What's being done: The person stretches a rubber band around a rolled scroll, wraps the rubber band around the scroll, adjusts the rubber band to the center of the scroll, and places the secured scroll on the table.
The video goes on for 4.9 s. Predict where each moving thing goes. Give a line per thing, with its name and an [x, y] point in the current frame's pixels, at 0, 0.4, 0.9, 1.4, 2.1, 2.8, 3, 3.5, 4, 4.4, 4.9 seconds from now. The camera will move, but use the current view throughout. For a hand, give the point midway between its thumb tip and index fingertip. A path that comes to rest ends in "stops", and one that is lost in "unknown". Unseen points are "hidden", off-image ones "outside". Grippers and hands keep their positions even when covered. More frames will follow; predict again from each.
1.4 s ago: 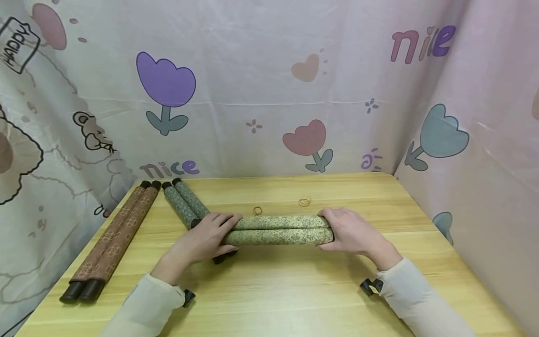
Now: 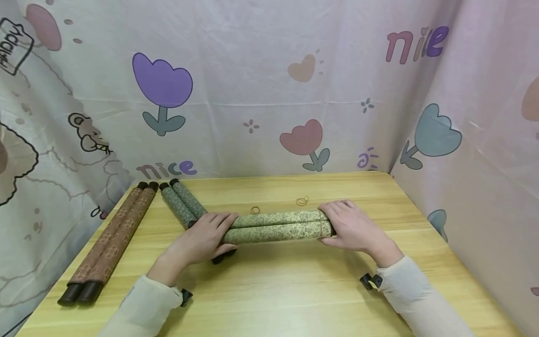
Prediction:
right hand: [315, 224] [312, 228] [304, 232] [313, 226] [312, 229] [307, 233] [306, 239] [311, 231] [311, 229] [310, 230] [304, 236]

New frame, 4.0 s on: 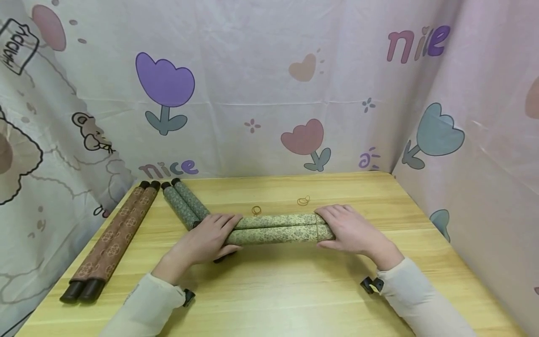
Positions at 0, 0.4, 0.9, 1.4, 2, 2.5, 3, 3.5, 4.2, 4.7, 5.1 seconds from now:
right hand: [312, 228] [311, 229] [304, 235] [305, 233] [309, 228] [302, 231] [296, 230] [302, 228] [299, 231] [299, 229] [303, 226]

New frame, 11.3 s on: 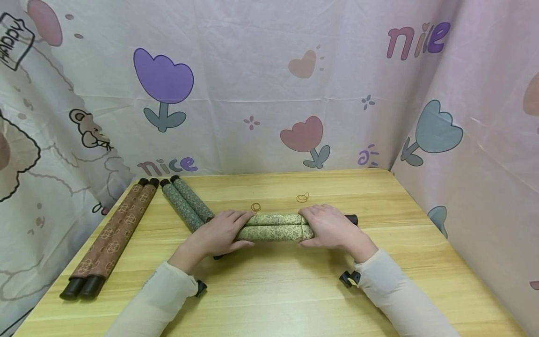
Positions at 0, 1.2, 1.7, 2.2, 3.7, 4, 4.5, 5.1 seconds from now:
right hand: [294, 230] [287, 234] [292, 231] [285, 235] [284, 236] [283, 236] [289, 233] [279, 236]

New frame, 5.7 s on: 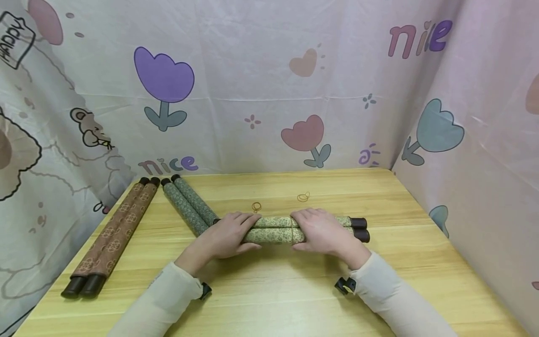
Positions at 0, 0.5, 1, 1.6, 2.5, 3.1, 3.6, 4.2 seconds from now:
light green patterned scroll: [287, 229] [289, 232] [287, 225] [283, 222] [289, 217] [296, 216] stops
thin tan rubber band: [291, 229] [291, 232] [289, 225] [284, 222] [290, 217] [297, 216] stops
left hand: [255, 233] [257, 235] [254, 228] [250, 224] [258, 218] [266, 216] [268, 219] [265, 223]
right hand: [286, 233] [280, 235] [291, 228] [313, 223] [326, 216] stops

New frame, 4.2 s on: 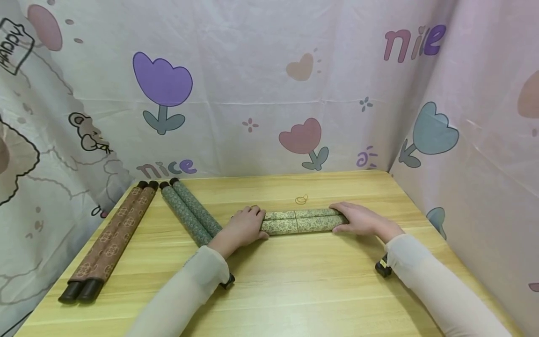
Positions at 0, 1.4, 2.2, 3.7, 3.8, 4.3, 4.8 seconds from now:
left hand: [263, 225] [260, 226] [254, 226] [253, 226] [252, 226] [253, 226] [249, 221]
right hand: [327, 219] [324, 219] [285, 200] [252, 209] [253, 208] [255, 204] [256, 200]

